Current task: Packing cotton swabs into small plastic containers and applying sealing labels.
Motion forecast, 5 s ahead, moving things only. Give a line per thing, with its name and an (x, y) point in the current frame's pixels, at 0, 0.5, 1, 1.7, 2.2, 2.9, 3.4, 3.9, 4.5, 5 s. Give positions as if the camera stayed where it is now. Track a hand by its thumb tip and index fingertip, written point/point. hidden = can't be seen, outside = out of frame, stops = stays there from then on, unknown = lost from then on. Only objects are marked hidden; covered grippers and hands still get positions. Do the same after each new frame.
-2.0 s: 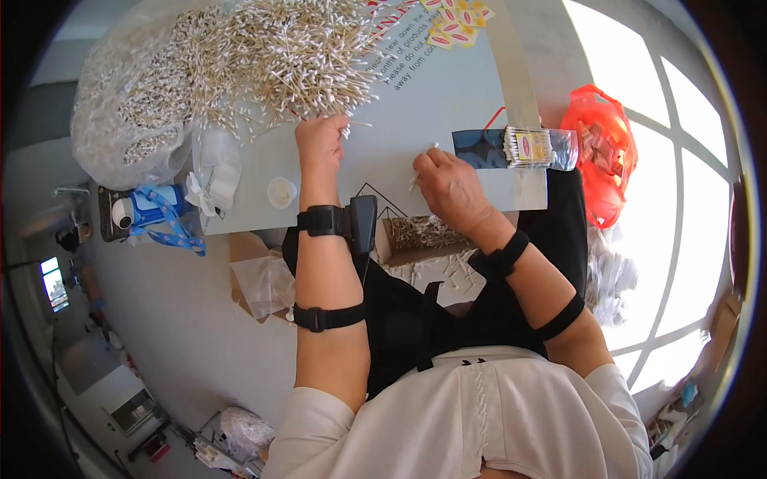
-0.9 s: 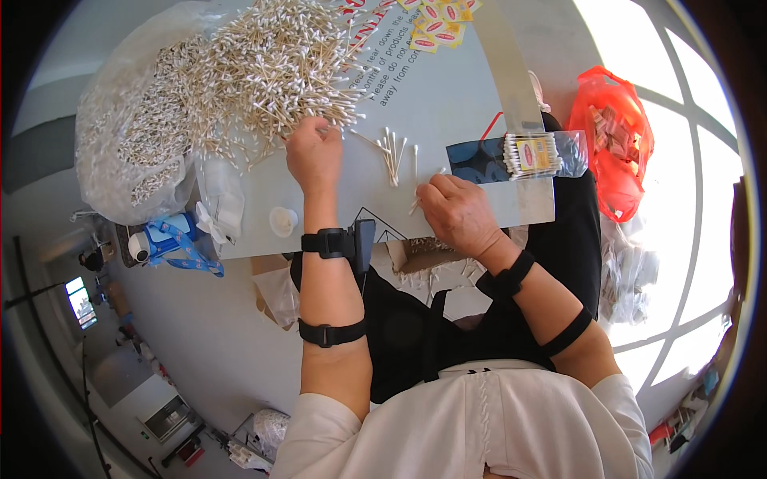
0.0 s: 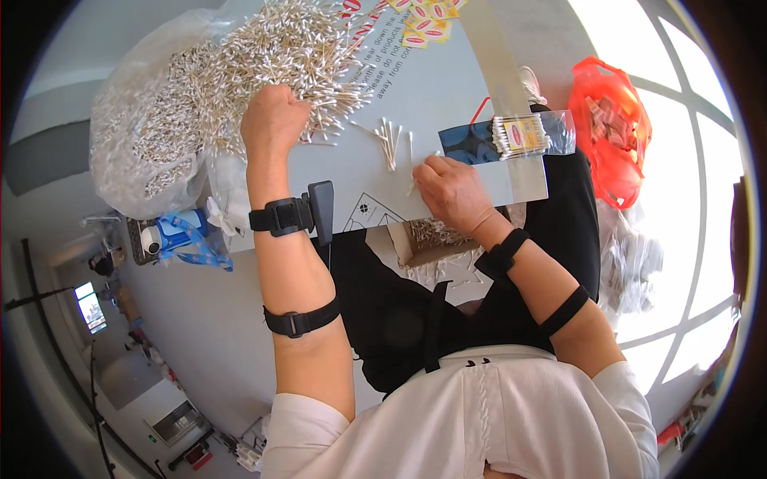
small bunch of cotton swabs: (388, 144) (388, 144) (388, 144) (388, 144) (388, 144) (406, 144) (455, 147) (440, 153) stops
single cotton swab: (422, 175) (417, 175) (419, 149) (413, 152) (413, 152) (413, 152) hidden hidden hidden hidden
single cotton swab: hidden (349, 159) (388, 156) (389, 159) hidden hidden hidden hidden hidden hidden
left hand: (299, 104)/(292, 109) (330, 178)/(331, 178) (370, 176)/(372, 179) (381, 181)/(377, 179) (374, 138)/(364, 144) (402, 137)/(386, 128) (443, 157)/(441, 143) (442, 168)/(422, 128) (456, 176)/(431, 132) (448, 192)/(422, 149)
right hand: (427, 185)/(428, 181) (428, 174)/(422, 163) (407, 186)/(394, 162) (445, 181)/(449, 178) (444, 186)/(448, 182) (443, 187)/(448, 183) (473, 160)/(478, 139) (452, 142)/(449, 135) (471, 150)/(464, 139) (461, 137)/(461, 133)

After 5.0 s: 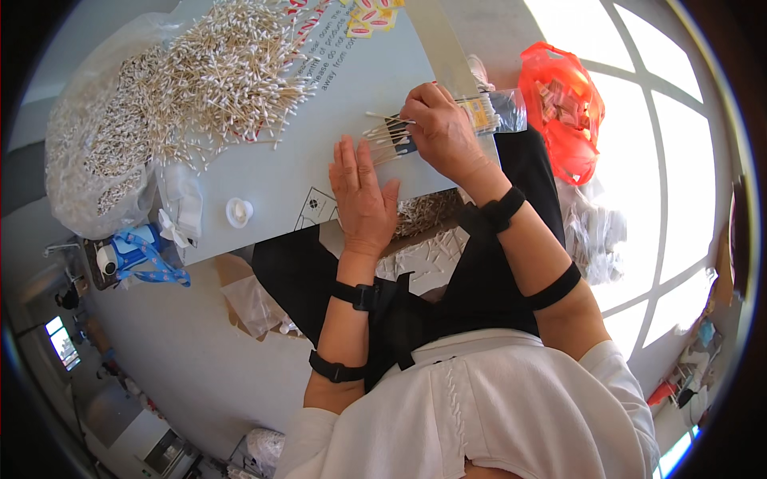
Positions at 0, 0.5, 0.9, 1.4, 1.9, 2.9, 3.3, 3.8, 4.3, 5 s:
left hand: (398, 180)/(368, 139) (379, 123)/(381, 108) (381, 120)/(379, 115) (376, 126)/(377, 115) (371, 130)/(373, 122) (367, 120)/(366, 117) (361, 114)/(365, 114) (358, 121)/(363, 115) (380, 161)/(380, 152) (380, 152)/(378, 149)
right hand: (407, 122)/(406, 119) (426, 119)/(424, 106) (423, 124)/(417, 112) (421, 132)/(417, 126) (419, 134)/(418, 130) (412, 129)/(410, 126) (413, 127)/(410, 125) (419, 127)/(414, 121) (427, 138)/(424, 134) (410, 135)/(413, 133)

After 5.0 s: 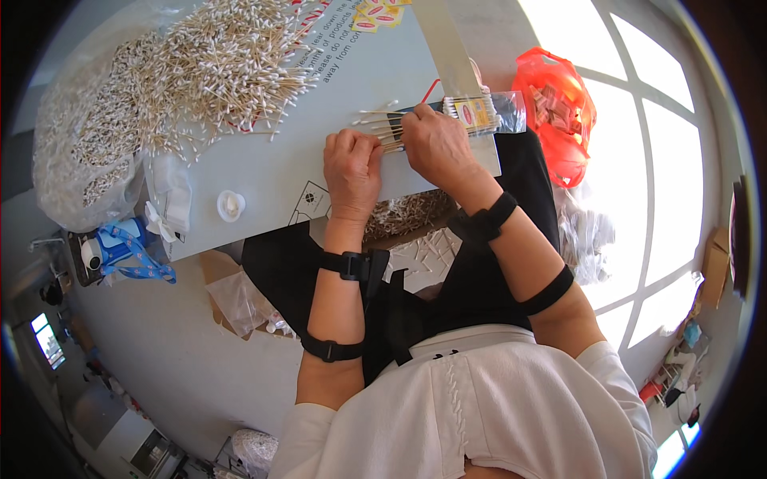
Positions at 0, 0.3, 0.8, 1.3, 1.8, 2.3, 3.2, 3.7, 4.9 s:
left hand: (378, 149)/(377, 145) (356, 131)/(337, 108) (360, 134)/(352, 111) (356, 119)/(351, 99) (369, 125)/(360, 106) (372, 128)/(374, 126) (355, 115)/(353, 92) (315, 133)/(316, 121) (375, 160)/(370, 155)
right hand: (410, 133)/(413, 131) (414, 122)/(413, 97) (396, 116)/(394, 108) (403, 117)/(394, 104) (414, 106)/(407, 91) (414, 119)/(412, 110) (414, 102)/(408, 85) (443, 103)/(428, 91) (402, 139)/(403, 134)

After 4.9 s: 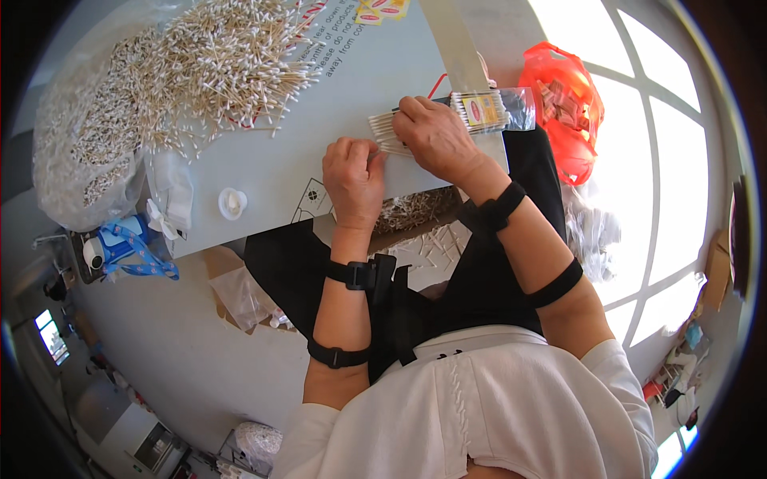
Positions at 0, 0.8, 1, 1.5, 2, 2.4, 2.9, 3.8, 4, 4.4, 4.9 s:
single cotton swab: hidden hidden hidden (293, 110) (392, 110) (395, 104) stops
a few cotton swabs: hidden hidden hidden hidden hidden hidden hidden (305, 74) (321, 68) (365, 80) (360, 84)
left hand: (379, 156)/(374, 151) (379, 144)/(373, 135) (320, 143)/(309, 138) (285, 136)/(281, 136) (353, 114)/(353, 110) (293, 98)/(293, 89) (312, 77)/(312, 72) (296, 81)/(296, 74) (318, 73)/(318, 69) (365, 72)/(362, 70) (326, 101)/(331, 87)
right hand: (407, 135)/(408, 130) (427, 192)/(433, 188) (421, 178)/(433, 176) (418, 177)/(430, 175) stops

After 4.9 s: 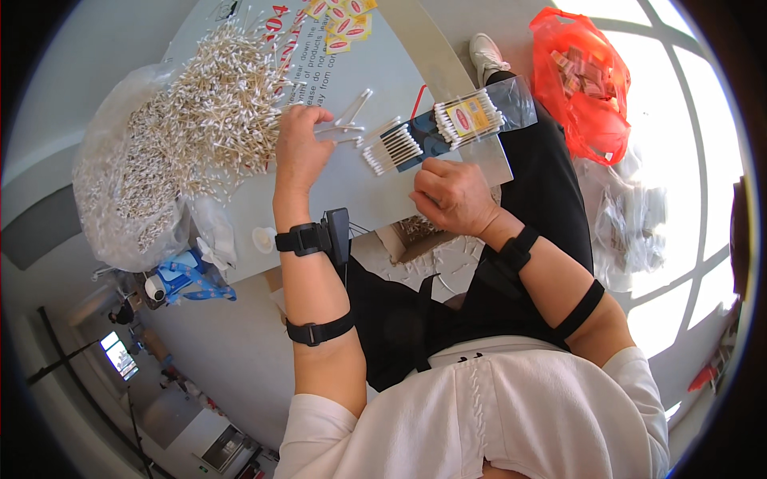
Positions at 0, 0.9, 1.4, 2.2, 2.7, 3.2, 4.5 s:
left hand: (326, 134)/(326, 120) (308, 144)/(302, 142) (337, 174)/(332, 176) (363, 116)/(358, 115) (333, 136)/(329, 112) (328, 145)/(335, 115) (428, 171)/(382, 130)
right hand: (417, 195)/(429, 192) (416, 194)/(428, 192) (418, 195)/(429, 189) (417, 190)/(428, 187) (403, 110)/(393, 91) (409, 111)/(397, 95) (430, 154)/(426, 145)

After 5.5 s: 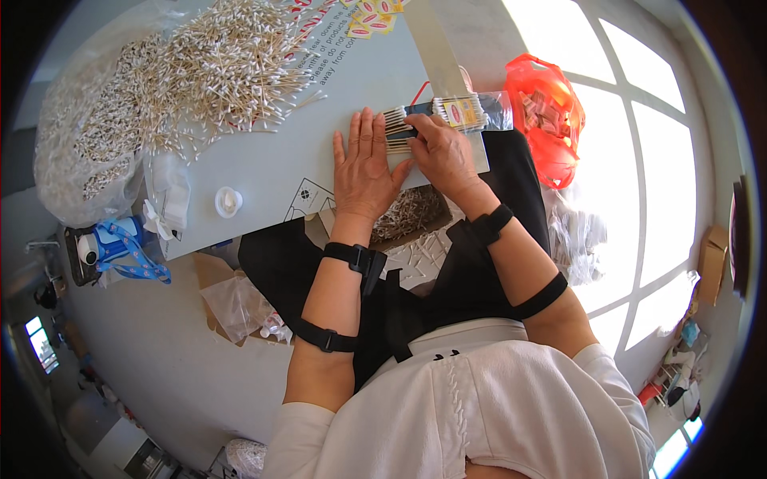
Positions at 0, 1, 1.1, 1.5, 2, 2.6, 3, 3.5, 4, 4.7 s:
small bunch of cotton swabs: (391, 129) (392, 130) (392, 130) (392, 131) (392, 129) (390, 129) (396, 126) (421, 120) (426, 119) (429, 118)
left hand: (408, 159)/(379, 113) (409, 158)/(378, 114) (409, 159)/(378, 115) (409, 160)/(377, 116) (407, 157)/(378, 114) (403, 156)/(377, 112) (408, 151)/(379, 109) (440, 145)/(411, 102) (426, 122)/(390, 88) (403, 100)/(386, 79)
right hand: (414, 139)/(410, 120) (411, 136)/(408, 124) (410, 136)/(409, 124) (412, 139)/(403, 108) (414, 142)/(401, 116) (450, 121)/(452, 85) (448, 129)/(452, 89) (447, 128)/(450, 90) (481, 104)/(487, 80) (465, 103)/(457, 91)

